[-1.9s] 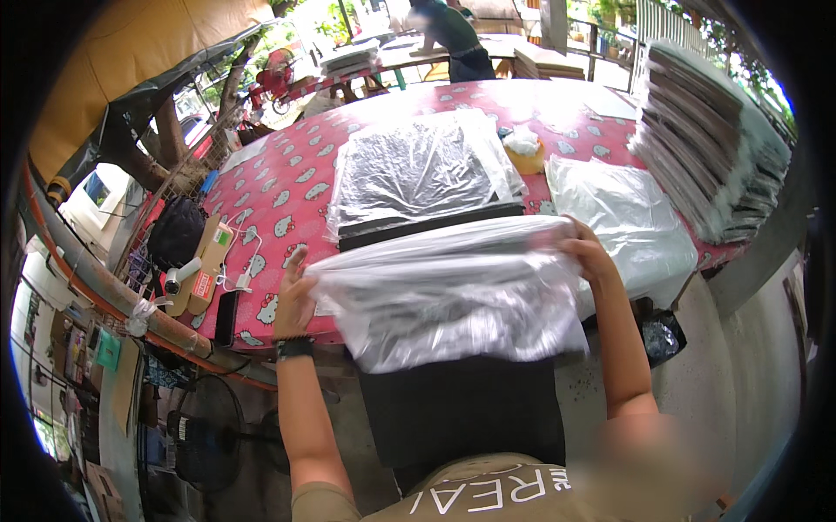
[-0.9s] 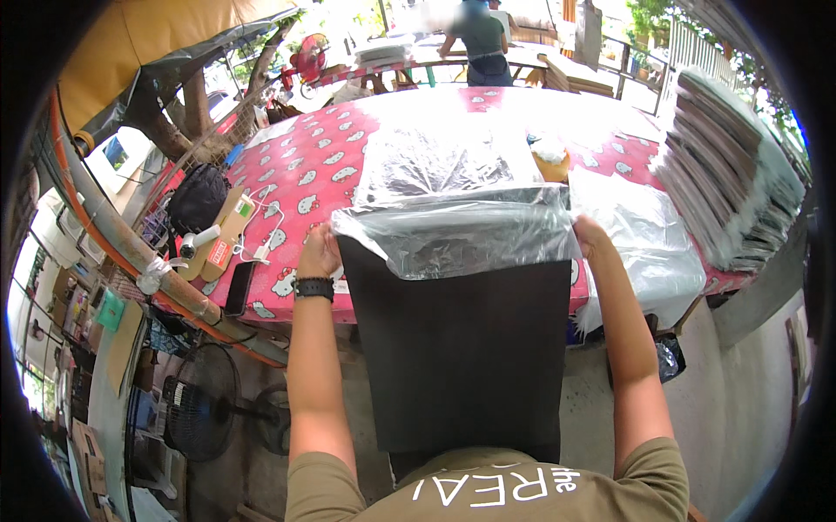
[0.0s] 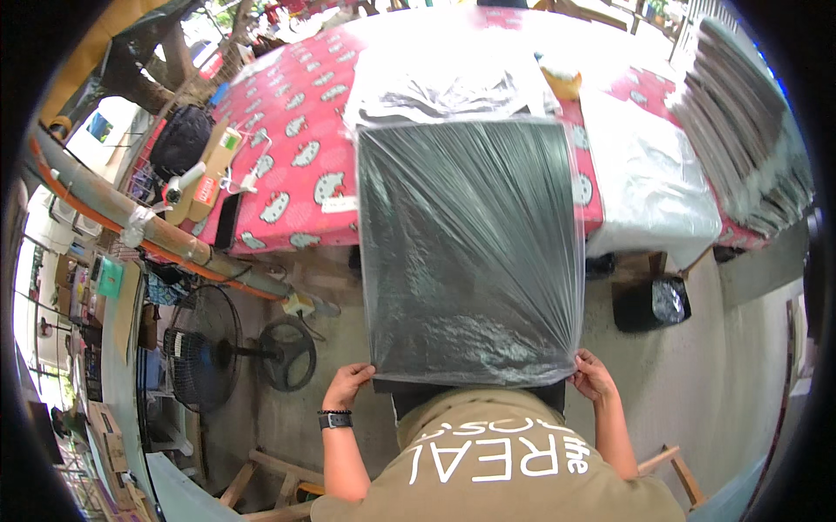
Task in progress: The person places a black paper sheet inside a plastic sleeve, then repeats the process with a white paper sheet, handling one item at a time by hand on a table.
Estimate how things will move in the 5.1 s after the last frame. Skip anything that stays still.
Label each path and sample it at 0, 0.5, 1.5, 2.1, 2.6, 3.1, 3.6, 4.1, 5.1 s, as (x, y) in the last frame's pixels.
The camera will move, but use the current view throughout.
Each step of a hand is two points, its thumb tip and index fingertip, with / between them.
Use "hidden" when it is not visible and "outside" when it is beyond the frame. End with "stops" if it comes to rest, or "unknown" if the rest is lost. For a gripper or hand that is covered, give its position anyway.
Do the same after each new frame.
black paper sheet with white back: (468, 254) (498, 237) (490, 38) (437, 76) stops
clear plastic sleeve: (468, 252) (498, 241) (492, 39) (437, 76) stops
clear plastic sleeve: (648, 176) (648, 176) (648, 176) (648, 176) (648, 176) (651, 186) (627, 182) (562, 208) (586, 214)
left hand: (372, 369)/(374, 369) (387, 359)/(394, 361) (458, 351)/(469, 339) (429, 360)/(440, 340) (358, 306)/(363, 295) (357, 311)/(355, 297) (525, 294)/(512, 243) (510, 257)/(508, 263) (433, 251)/(454, 257)
right hand: (578, 355)/(572, 352) (593, 369)/(587, 369) (459, 58)/(438, 51) (471, 111)/(465, 103) (586, 248)/(604, 243) (630, 249)/(629, 250) (509, 280)/(503, 269) (529, 242)/(530, 241) (510, 250)/(505, 250)

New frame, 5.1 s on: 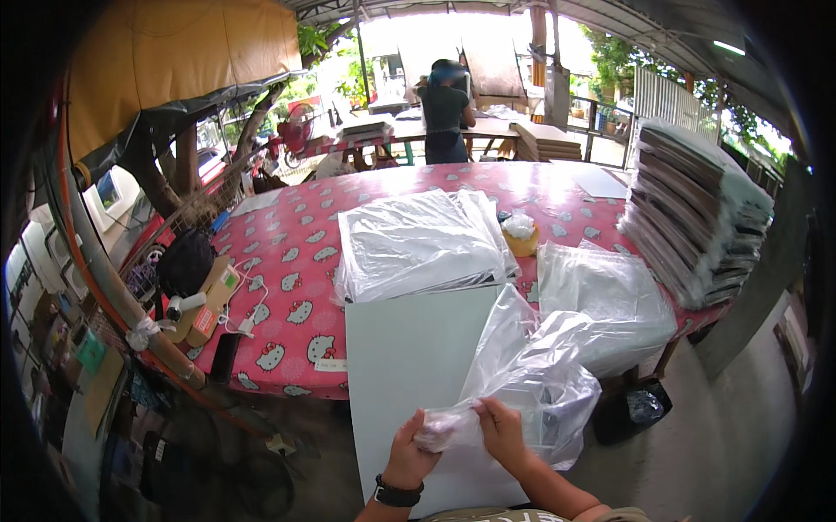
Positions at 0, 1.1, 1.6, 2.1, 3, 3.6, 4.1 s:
white paper sheet with black back: (425, 378) (425, 378) (425, 378) (425, 378) (425, 378) (442, 391) (435, 398)
clear plastic sleeve: (529, 378) (432, 473) (438, 467) (462, 445) (434, 329) (432, 340) (434, 395)
left hand: (415, 410)/(433, 414) (279, 411)/(296, 391) (254, 447)/(274, 427) (305, 484)/(305, 476) (331, 321)/(331, 304) (324, 382)/(330, 383) (345, 499)/(349, 499)
right hand: (479, 405)/(476, 405) (555, 497)/(538, 493) (549, 500)/(531, 496) (569, 440)/(556, 436) (534, 294)/(531, 282) (540, 350)/(529, 348) (549, 473)/(543, 471)

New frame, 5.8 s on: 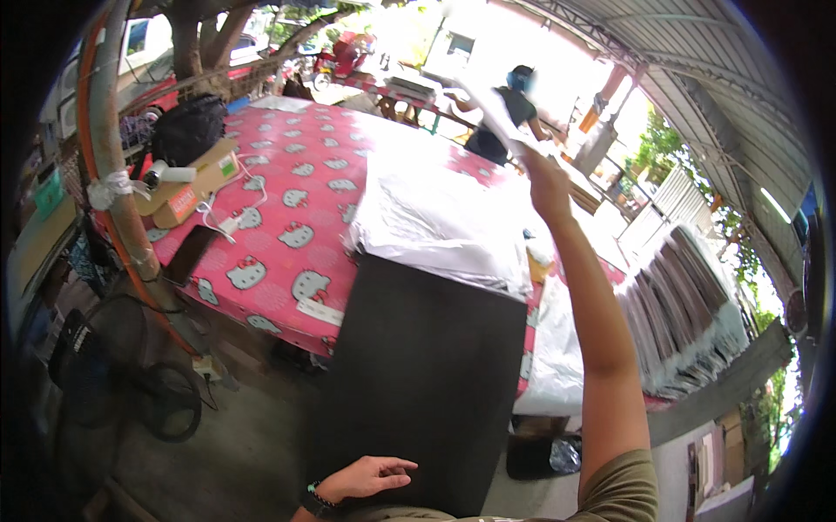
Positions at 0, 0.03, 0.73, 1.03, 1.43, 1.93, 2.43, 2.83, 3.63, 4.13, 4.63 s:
white paper sheet with black back: (494, 117) (474, 116) (449, 225) stops
clear plastic sleeve: (494, 117) (474, 116) (449, 225) stops
clear plastic sleeve: hidden hidden (582, 357) (582, 357) (582, 357) (572, 352) (600, 350) (601, 354) (523, 408) (511, 422) (504, 432)
left hand: (408, 480)/(415, 465) (404, 477)/(411, 462) (370, 453)/(374, 445) (388, 469)/(389, 461) (411, 464)/(414, 456) (411, 439)/(411, 425) (420, 435)/(419, 421) (413, 425)/(416, 414) (477, 425)/(469, 421) (464, 418)/(459, 402) (451, 423)/(459, 433)
right hand: (533, 169)/(521, 150) (511, 161)/(497, 139) (444, 248)/(444, 237) (534, 397)/(534, 393) (568, 374)/(587, 376) (574, 327)/(582, 326) (557, 387)/(568, 378) (660, 361)/(656, 358) (486, 419)/(486, 423) (483, 422)/(483, 423) (487, 401)/(480, 406)

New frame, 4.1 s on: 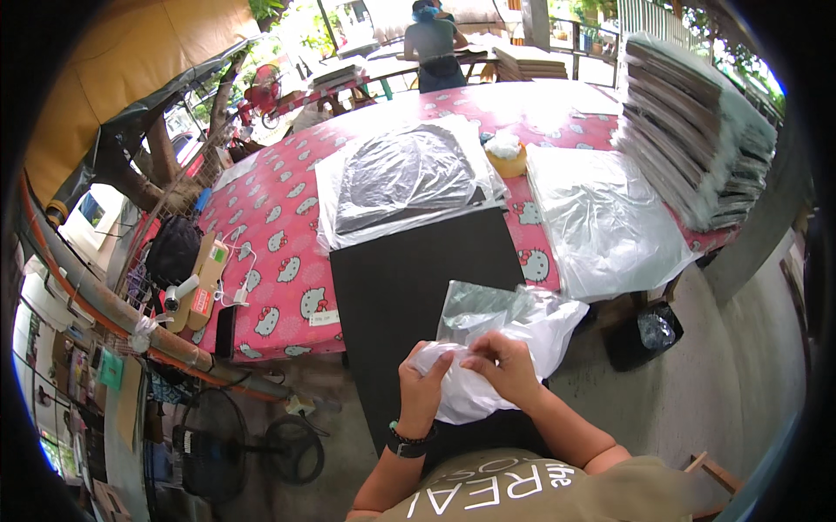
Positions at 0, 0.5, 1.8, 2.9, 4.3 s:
black paper sheet with white back: (421, 313) (421, 313) (421, 313) (421, 313) (432, 338)
clear plastic sleeve: (496, 346) (495, 358) (406, 389) (422, 370) (415, 260)
left hand: (452, 358)/(450, 343) (435, 369)/(450, 375) (330, 386)/(346, 375) (303, 348)/(311, 336) (316, 314)/(319, 312)
right hand: (468, 356)/(474, 356) (477, 331)/(478, 337) (551, 446)/(537, 447) (582, 345)/(553, 327) (538, 244)/(527, 237)

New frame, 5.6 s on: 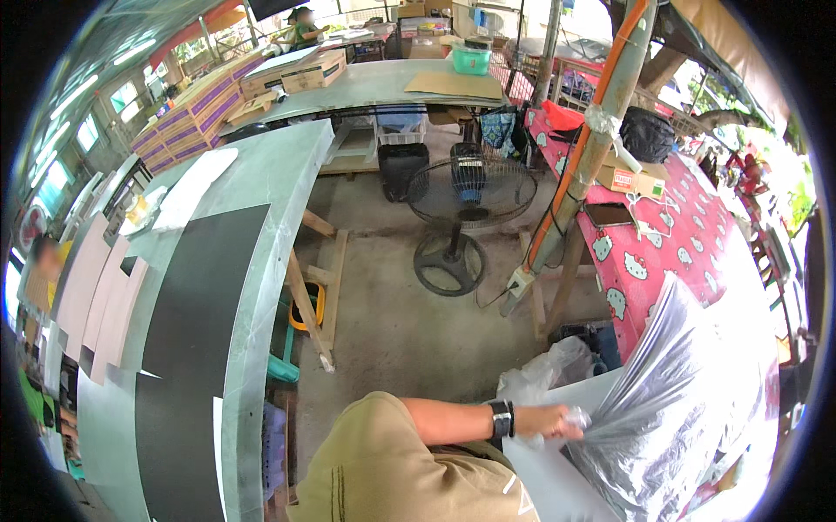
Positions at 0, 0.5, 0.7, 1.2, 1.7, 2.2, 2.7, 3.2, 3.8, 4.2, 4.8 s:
black paper sheet with white back: (653, 418) (682, 434) (748, 452) (750, 363) (739, 383) stops
clear plastic sleeve: (653, 418) (681, 435) (745, 453) (750, 363) (739, 383) stops
clear plastic sleeve: (546, 376) (537, 388) (548, 381) (558, 389) (617, 388) (631, 430) (633, 443) (626, 516) (638, 489) outside outside
crumpled clear plastic sleeve: hidden hidden hidden hidden hidden (621, 394) (625, 402) (566, 332) (657, 374) (644, 412) (610, 394)
left hand: (581, 436)/(567, 439) (556, 513)/(557, 508) (561, 485)/(557, 486) (570, 467)/(567, 469) (646, 389)/(657, 374) (656, 436)/(654, 436) (659, 434)/(647, 447) (557, 275)/(558, 273) (640, 444)/(647, 449) (601, 394)/(591, 413) (583, 371)/(586, 384)
right hand: outside/(606, 515) outside unknown

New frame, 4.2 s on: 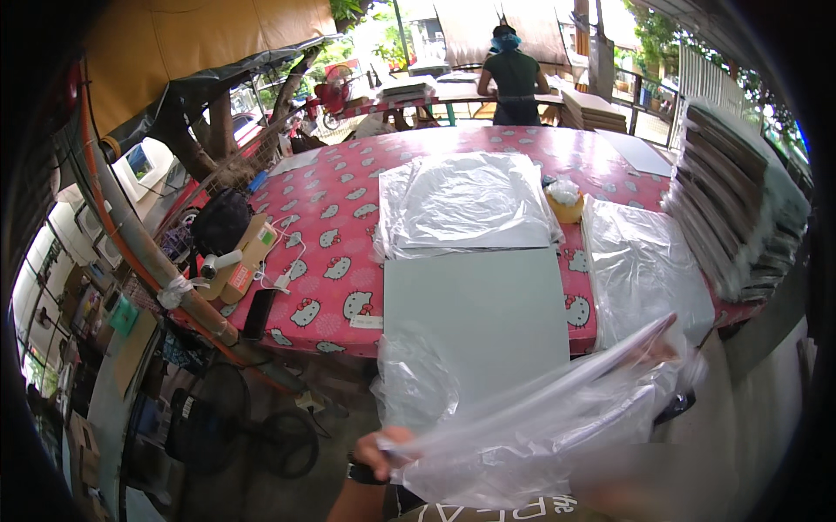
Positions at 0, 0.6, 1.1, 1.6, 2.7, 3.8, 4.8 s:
white paper sheet with black back: (477, 352) (477, 352) (477, 352) (472, 354) (475, 371) (565, 271) (474, 205)
clear plastic sleeve: (549, 424) (543, 415) (480, 269) (467, 289) (475, 354) (559, 276) (474, 205)
crumpled clear plastic sleeve: (415, 381) (408, 384) (402, 356) (359, 350) (365, 430) (386, 439) (363, 403)
left hand: (369, 436)/(392, 442) (371, 411)/(387, 408) (387, 264)/(384, 251) (351, 262)/(356, 264) (374, 425)/(375, 424) (520, 481)/(531, 470) (370, 393)/(360, 361)
right hand: (593, 452)/(555, 451) (604, 428)/(576, 427) (564, 257)/(561, 243) (582, 239)/(574, 239) (581, 420)/(572, 419) (666, 332)/(682, 315) (447, 281)/(449, 278)

